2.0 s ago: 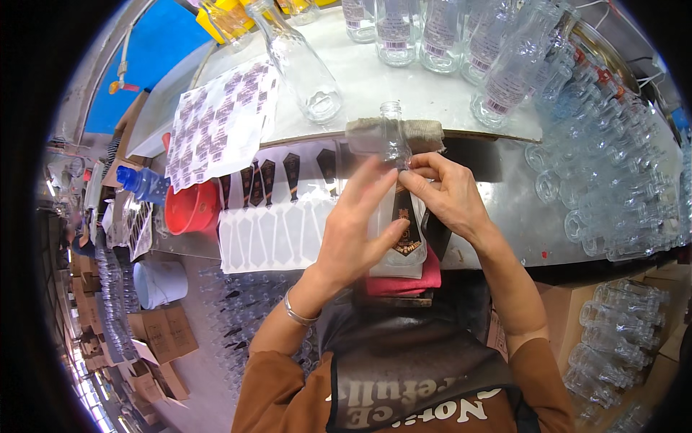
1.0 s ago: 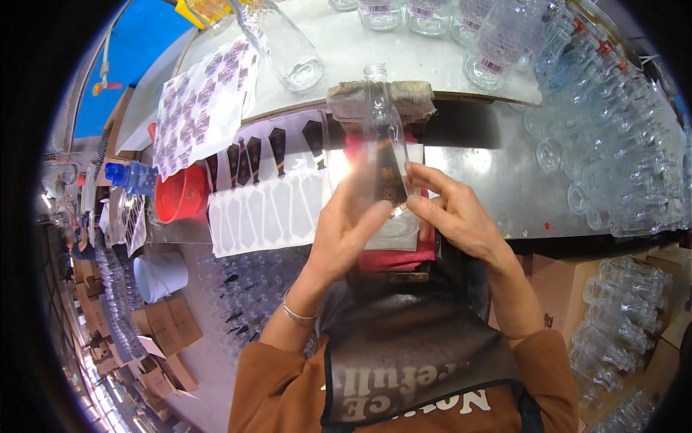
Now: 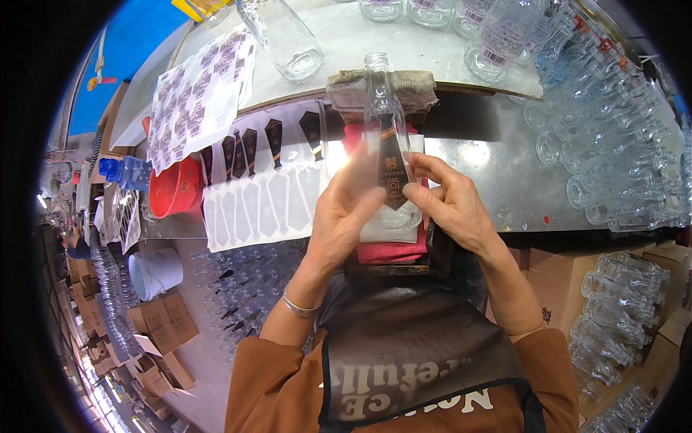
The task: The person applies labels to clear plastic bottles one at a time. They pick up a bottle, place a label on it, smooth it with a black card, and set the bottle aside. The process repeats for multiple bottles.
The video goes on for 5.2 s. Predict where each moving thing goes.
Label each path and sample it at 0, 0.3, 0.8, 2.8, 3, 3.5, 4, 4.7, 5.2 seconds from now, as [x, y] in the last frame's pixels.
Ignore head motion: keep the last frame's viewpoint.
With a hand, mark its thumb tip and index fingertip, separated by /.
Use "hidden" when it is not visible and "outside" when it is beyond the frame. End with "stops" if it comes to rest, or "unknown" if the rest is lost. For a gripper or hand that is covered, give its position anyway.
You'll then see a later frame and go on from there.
black card: hidden hidden [452, 147] [433, 171] [433, 172] [435, 169] [445, 147] [407, 84] [410, 75]
left hand: [381, 192]/[364, 143] [382, 192]/[365, 143] [385, 192]/[363, 146] [391, 158]/[365, 124] [392, 160]/[364, 123] [369, 109]/[372, 115] [375, 117]/[371, 116] [387, 119]/[378, 113] [386, 110]/[380, 115]
right hand: [406, 189]/[407, 157] [406, 189]/[407, 157] [468, 127]/[455, 122] [388, 113]/[399, 128] [386, 113]/[399, 128] [394, 110]/[398, 132] [447, 104]/[427, 109] [411, 79]/[401, 57] [414, 68]/[403, 48]

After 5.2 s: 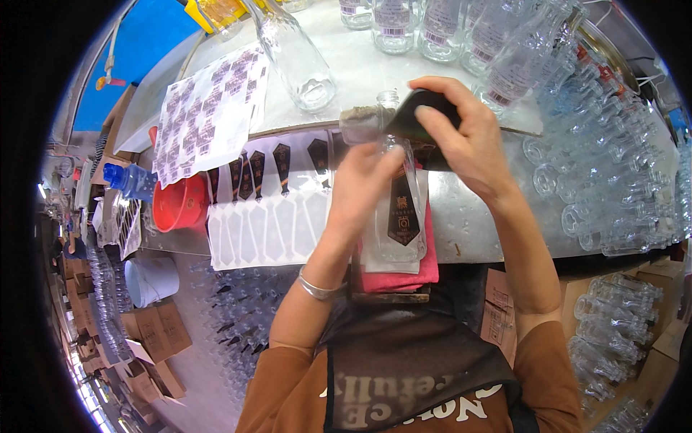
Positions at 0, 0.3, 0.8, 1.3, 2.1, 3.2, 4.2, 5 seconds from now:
black card: [419, 115] [447, 179] [437, 210] [423, 192] hidden [429, 262] hidden [449, 256]
black tie-shaped label: [402, 208] [399, 207] [401, 208] [401, 209] [410, 206] [402, 212] [406, 225] [399, 209]
left hand: [393, 146]/[387, 148] [391, 136]/[388, 148] [382, 149]/[383, 146] [350, 151]/[371, 151] [331, 172]/[341, 162] [378, 221]/[368, 180] [349, 207]/[343, 178] [399, 257]/[355, 190]
right hand: [423, 109]/[413, 87] [444, 140]/[430, 143] [404, 154]/[407, 158] [432, 199]/[418, 185] [391, 271]/[386, 266] [438, 262]/[429, 249] [403, 196]/[392, 190] [453, 238]/[434, 236]

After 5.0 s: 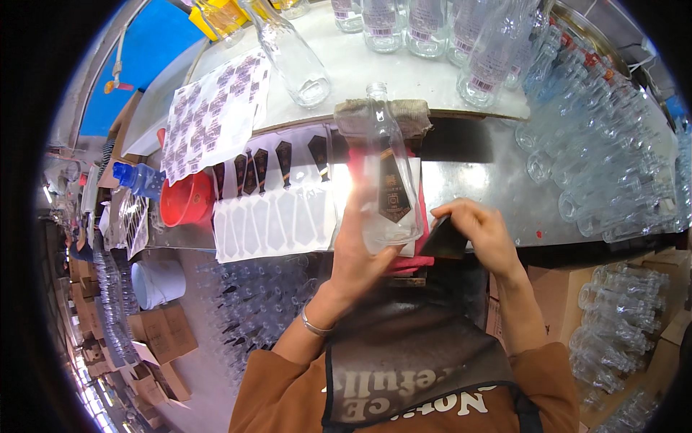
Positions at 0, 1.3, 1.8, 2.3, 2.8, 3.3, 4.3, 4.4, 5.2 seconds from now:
black card: [444, 238] hidden hidden hidden hidden [452, 193] hidden hidden [406, 247]
clear barcode label with purple print: hidden [225, 139] [381, 168] [390, 186] [395, 189] [397, 190] [408, 189] [409, 189] [389, 193]
left hand: [398, 242]/[353, 176] [230, 155]/[230, 144] [387, 220]/[381, 166] [390, 203]/[390, 158] [387, 201]/[385, 161] [389, 203]/[386, 161] [411, 246]/[357, 180] [410, 243]/[355, 178] [390, 246]/[346, 180]
right hand: [447, 219]/[429, 219] [425, 243]/[431, 192] [417, 239]/[421, 193] [425, 229]/[424, 191] [405, 202]/[409, 175] [464, 168]/[453, 168] [382, 217]/[379, 206] [385, 160]/[385, 151] [423, 246]/[412, 233]

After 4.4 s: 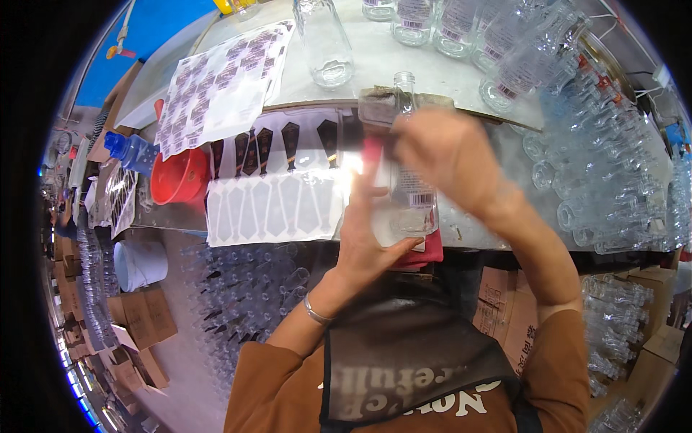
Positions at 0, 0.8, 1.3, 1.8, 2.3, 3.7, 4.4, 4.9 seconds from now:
clear bottle: [412, 160] [397, 164] [404, 163] [419, 163] [482, 68] [428, 34] stops
clear bottle: [324, 40] [324, 40] [324, 40] [324, 40] [324, 40] [407, 162] [413, 167] [413, 167]
black card: hidden [419, 242] [449, 204] [474, 169] [567, 81] [439, 251] [474, 233] [480, 246]
black tie-shaped label: [291, 141] [291, 141] [291, 141] [291, 141] [291, 141] [291, 141] [294, 157] [298, 211]
clear barcode label with purple print: [416, 184] [395, 186] [402, 187] [419, 195] [467, 94] [425, 39] stops
left hand: [417, 239]/[370, 168] [396, 240]/[358, 169] [393, 242]/[362, 174] [417, 174]/[397, 138] [351, 141]/[305, 92] [406, 199]/[384, 154] [317, 210]/[293, 178] [333, 248]/[322, 210]
right hand: [406, 152]/[408, 143] [436, 243]/[428, 228] [421, 170]/[420, 162] [442, 111]/[443, 99] outside [422, 199]/[431, 155] [470, 188]/[458, 174] [474, 199]/[463, 189]

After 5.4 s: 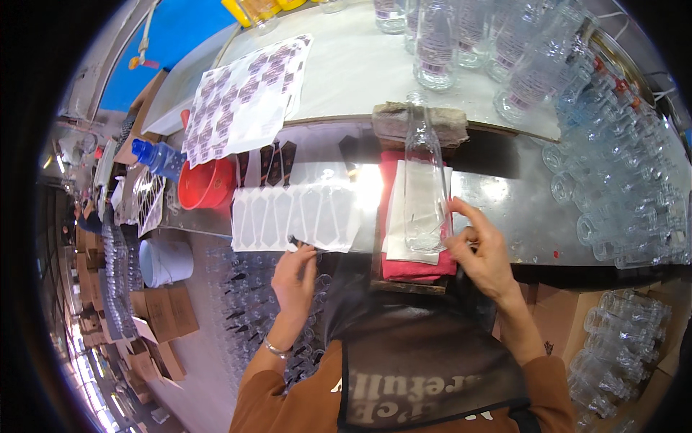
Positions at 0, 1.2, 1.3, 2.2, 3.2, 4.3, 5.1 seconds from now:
black card: hidden hidden hidden [458, 267] [484, 238] [463, 126] [461, 202]
black tie-shaped label: [303, 245] [425, 201] stops
left hand: [312, 256]/[312, 252] [421, 195]/[422, 145] [420, 194]/[422, 144] [409, 214]/[400, 174] [410, 215]/[400, 178] [405, 138]/[402, 147] [407, 143]/[420, 155]
right hand: [446, 241]/[452, 204] [430, 220]/[440, 186] [430, 219]/[439, 187] [433, 214]/[437, 192] [486, 183]/[471, 181] [477, 121]/[464, 107] [427, 144]/[430, 161]

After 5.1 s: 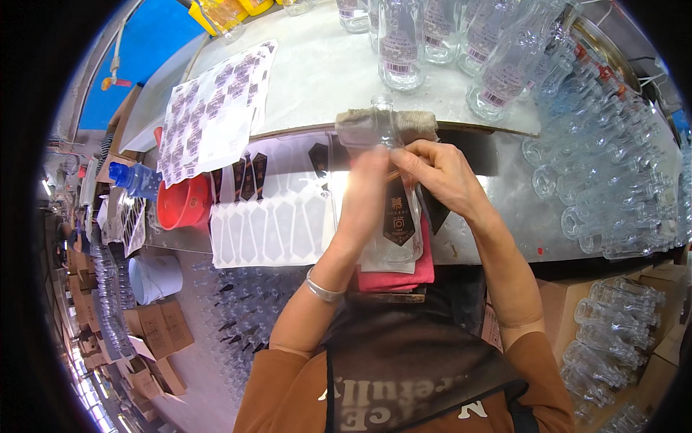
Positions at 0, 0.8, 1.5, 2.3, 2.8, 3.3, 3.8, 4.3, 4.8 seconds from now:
black card: [435, 208] [436, 201] [436, 200] [439, 203] [461, 189] [402, 149] [415, 138] [397, 226] [436, 269]
left hand: [375, 149]/[392, 160] [378, 159]/[386, 156] [395, 186]/[382, 154] [386, 156]/[380, 147] [395, 156]/[377, 146] [338, 159]/[355, 154] [338, 183]/[341, 167] [349, 217]/[346, 183] [385, 221]/[365, 178]
right hand: [395, 151]/[401, 166] [395, 143]/[409, 172] [393, 148]/[412, 167] [406, 143]/[405, 165] [470, 163]/[455, 155] [411, 134]/[396, 112] [411, 162]/[405, 145] [426, 239]/[414, 230] [412, 221]/[416, 210]

